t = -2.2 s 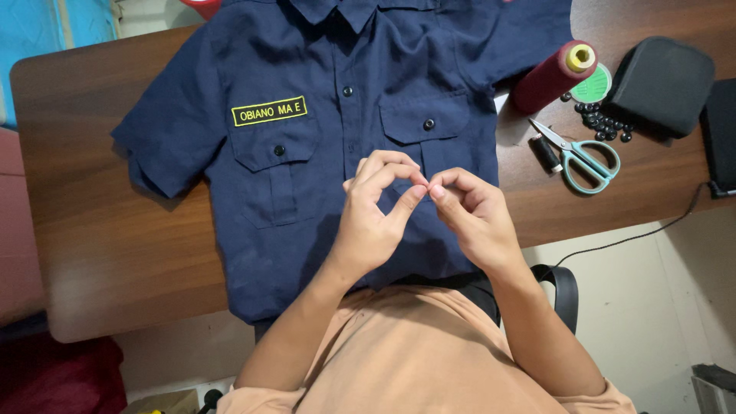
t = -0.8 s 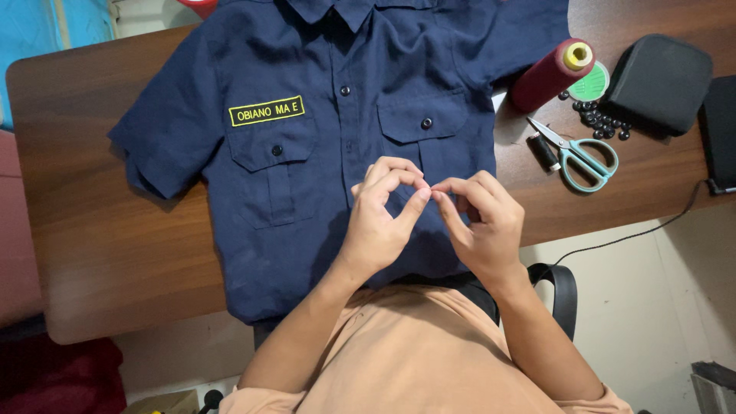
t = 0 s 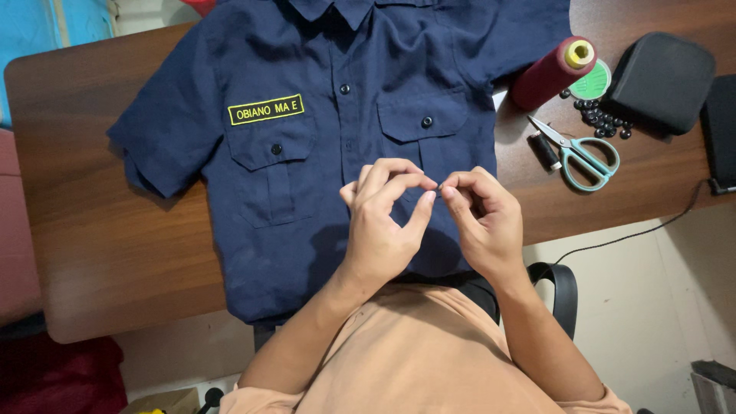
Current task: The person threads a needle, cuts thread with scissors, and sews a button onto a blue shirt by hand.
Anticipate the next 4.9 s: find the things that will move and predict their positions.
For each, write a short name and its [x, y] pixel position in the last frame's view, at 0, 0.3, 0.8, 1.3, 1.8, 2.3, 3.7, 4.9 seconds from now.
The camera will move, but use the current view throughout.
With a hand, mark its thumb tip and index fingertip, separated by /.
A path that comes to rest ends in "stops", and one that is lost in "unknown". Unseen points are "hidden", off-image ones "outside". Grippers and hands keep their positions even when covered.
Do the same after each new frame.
left hand: [435, 198]/[432, 189] [438, 195]/[433, 191] [430, 187]/[426, 186] [438, 198]/[440, 184] [437, 196]/[435, 186] [436, 191]/[430, 187] [426, 184]/[430, 184] [422, 183]/[425, 183]
right hand: [445, 189]/[444, 189] [443, 192]/[444, 192] [444, 191]/[445, 192] [448, 189]/[440, 197] [448, 189]/[437, 199] [442, 191]/[433, 196] [434, 197]/[426, 199] [433, 198]/[425, 200]

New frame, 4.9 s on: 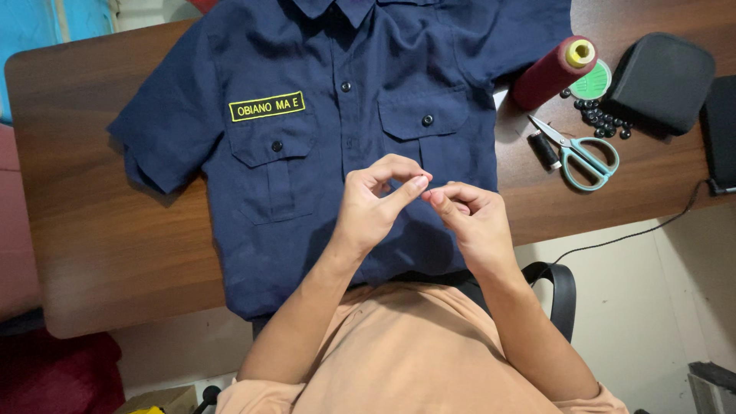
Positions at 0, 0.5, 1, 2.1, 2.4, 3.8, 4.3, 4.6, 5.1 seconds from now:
sewing needle with black thread: [429, 186] [426, 187] [424, 184] [432, 184] [438, 179] [392, 179] [407, 225] [410, 232] [404, 229]
left hand: [422, 181]/[425, 181] [420, 179]/[423, 178] [412, 172]/[417, 167] [422, 183]/[434, 180] [428, 178]/[437, 170] [385, 184]/[381, 180] [399, 236]/[396, 231] [399, 241]/[396, 238] [395, 239]/[392, 237]
right hand: [433, 196]/[425, 198] [429, 199]/[424, 200] [437, 196]/[430, 196] [433, 200]/[433, 186] [443, 188]/[443, 184] [404, 182]/[402, 181] [417, 225]/[415, 222] [421, 233]/[421, 228] [415, 227]/[411, 225]

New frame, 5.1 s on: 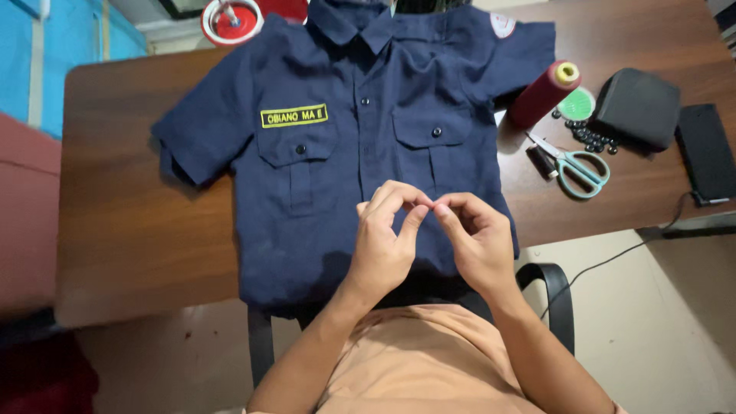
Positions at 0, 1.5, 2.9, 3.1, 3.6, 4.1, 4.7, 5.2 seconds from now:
sewing needle with black thread: [432, 206] [435, 186] [441, 178] [444, 174] [442, 178] [448, 187] [456, 196] [460, 187]
left hand: [427, 207]/[424, 206] [430, 184]/[430, 182] [435, 178]/[434, 170] [440, 177]/[436, 166] [440, 177]/[437, 171] [442, 183]/[445, 175] [450, 194]/[451, 190] [457, 190]/[454, 183]
right hand: [440, 209]/[436, 209] [437, 191]/[433, 194] [448, 185]/[447, 188] [449, 183]/[447, 184] [444, 186]/[444, 187] [448, 196]/[451, 196] [459, 207]/[462, 210] [466, 199]/[469, 186]

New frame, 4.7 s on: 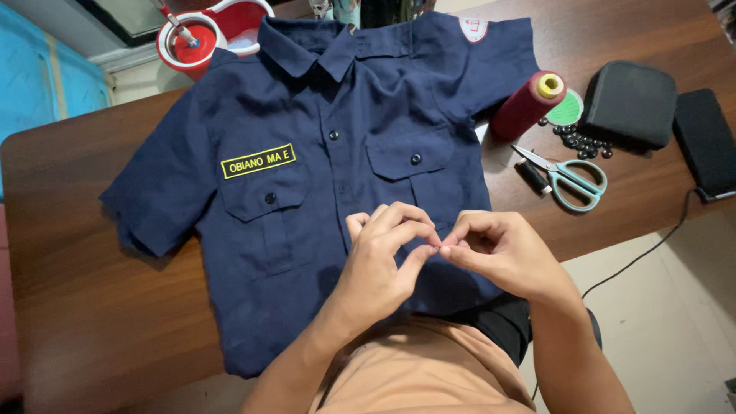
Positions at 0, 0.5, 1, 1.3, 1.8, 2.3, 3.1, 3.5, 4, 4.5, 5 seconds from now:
sewing needle with black thread: [440, 247] [443, 238] [445, 239] [447, 239] [443, 239] [442, 239] [445, 240] [442, 240] [439, 235] stops
left hand: [433, 251]/[433, 247] [440, 245]/[436, 237] [444, 245]/[439, 239] [445, 246]/[440, 240] [441, 240]/[434, 237] [441, 244]/[434, 239] [443, 246]/[440, 240] [441, 245]/[437, 243] [436, 240]/[432, 237] [429, 234]/[427, 227] [428, 231]/[428, 229]
right hand: [446, 254]/[450, 256] [451, 248]/[453, 234] [449, 240]/[454, 235] [450, 240]/[454, 239] [445, 246]/[448, 236] stops

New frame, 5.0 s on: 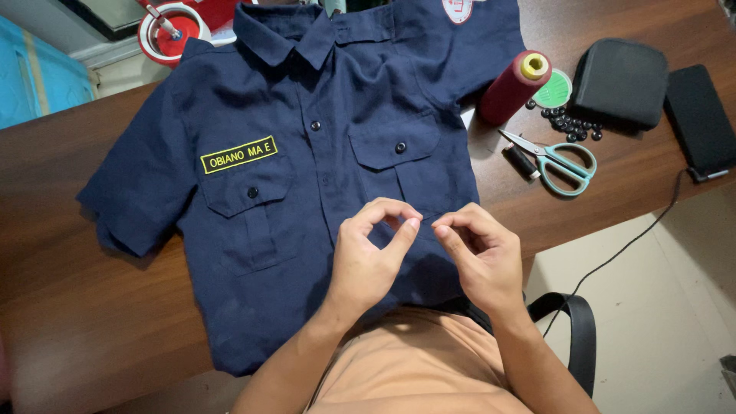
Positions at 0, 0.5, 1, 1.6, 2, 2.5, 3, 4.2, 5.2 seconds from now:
sewing needle with black thread: [427, 220] [431, 223] [433, 224] [432, 221] [426, 220] [414, 220] [395, 216] [321, 229] [382, 256]
left hand: [414, 221]/[415, 218] [419, 231]/[429, 217] [429, 229]/[430, 220] [426, 218]/[429, 218] [419, 215]/[423, 214] [405, 211]/[410, 210] [390, 215]/[398, 210] [295, 219]/[304, 215] [344, 235]/[348, 239]
right hand: [437, 229]/[436, 228] [440, 225]/[432, 230] [436, 230]/[429, 234] [431, 229]/[429, 230] [427, 229]/[425, 231] [417, 229]/[416, 229] [398, 221]/[398, 222] [331, 233]/[332, 234] [463, 141]/[454, 145]

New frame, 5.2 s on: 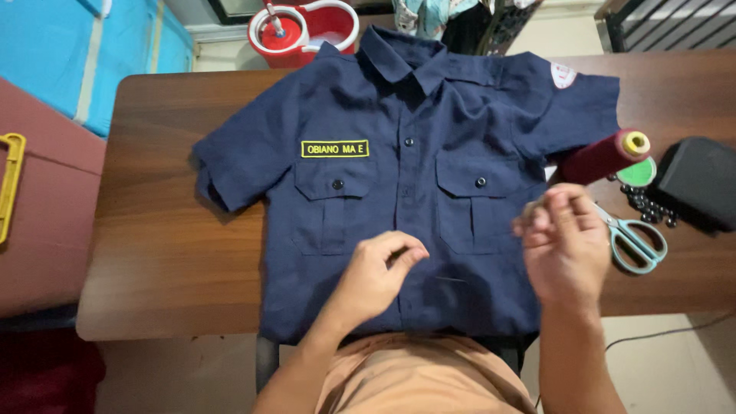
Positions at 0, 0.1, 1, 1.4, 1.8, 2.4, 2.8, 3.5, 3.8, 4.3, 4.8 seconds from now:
sewing needle with black thread: [450, 279] [454, 274] [481, 236] [493, 219] [611, 249] hidden hidden hidden hidden hidden [447, 230]
small black button: hidden hidden hidden hidden hidden hidden hidden [651, 212] [647, 213] [617, 240] [433, 224]
left hand: [420, 250]/[421, 255] [423, 242]/[422, 241] [419, 209]/[424, 197] [468, 229]/[489, 213] [594, 248]/[600, 241] [656, 237]/[658, 230] [648, 224]/[641, 213] [638, 221]/[642, 210] [634, 224]/[628, 217] [616, 238]/[604, 236] [433, 226]/[431, 222]
right hand: [561, 196]/[551, 197] [594, 201]/[587, 206] [535, 251]/[537, 250] [579, 258]/[584, 251] [621, 259]/[623, 251] [654, 256]/[660, 250] [658, 236]/[669, 222] [653, 218]/[660, 212] [649, 223]/[659, 212] [627, 245]/[622, 233] [518, 249]/[520, 240]

